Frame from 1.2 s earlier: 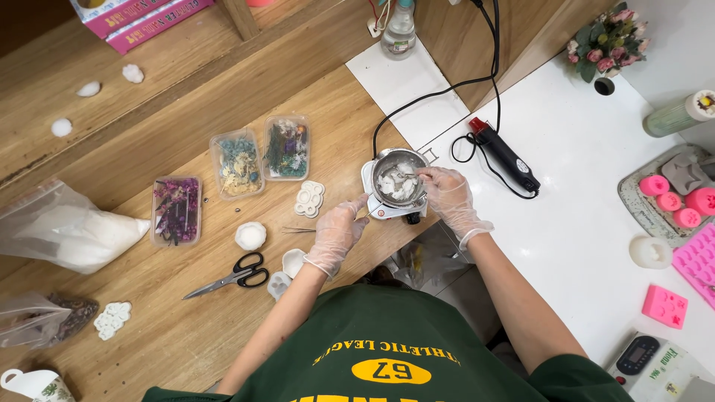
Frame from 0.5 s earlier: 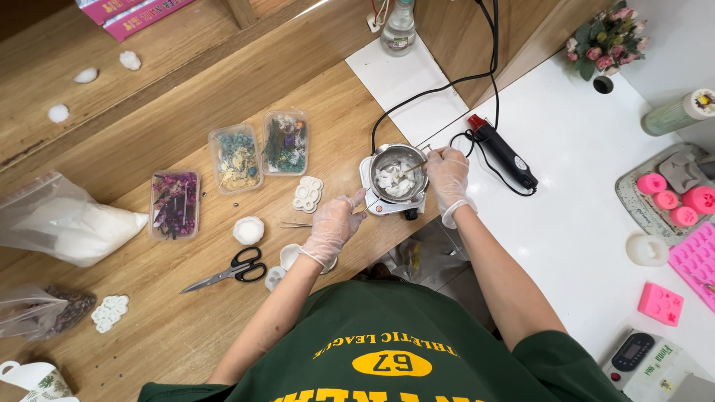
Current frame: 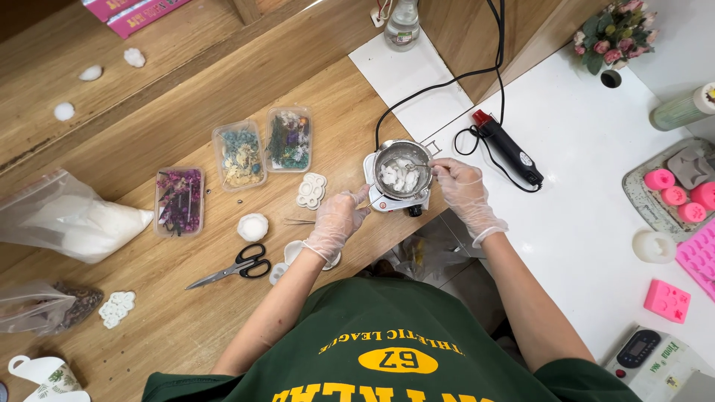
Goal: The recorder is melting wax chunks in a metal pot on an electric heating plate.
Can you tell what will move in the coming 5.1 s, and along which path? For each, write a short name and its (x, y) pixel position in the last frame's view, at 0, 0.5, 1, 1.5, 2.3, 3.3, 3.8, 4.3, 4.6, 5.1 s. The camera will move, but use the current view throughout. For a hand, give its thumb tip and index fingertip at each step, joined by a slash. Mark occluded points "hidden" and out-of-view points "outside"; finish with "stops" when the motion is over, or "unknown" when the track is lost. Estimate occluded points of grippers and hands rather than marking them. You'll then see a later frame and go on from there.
thin metal stirring spoon: (421, 165) (409, 168) (400, 175) (422, 162) (406, 169) (423, 165) stops
right hand: (434, 169)/(427, 166) (421, 174)/(416, 172) (412, 196)/(402, 192) (445, 147)/(437, 151) (412, 171)/(408, 170) (439, 166)/(434, 165) (438, 163)/(432, 164) (440, 158)/(436, 161) stops

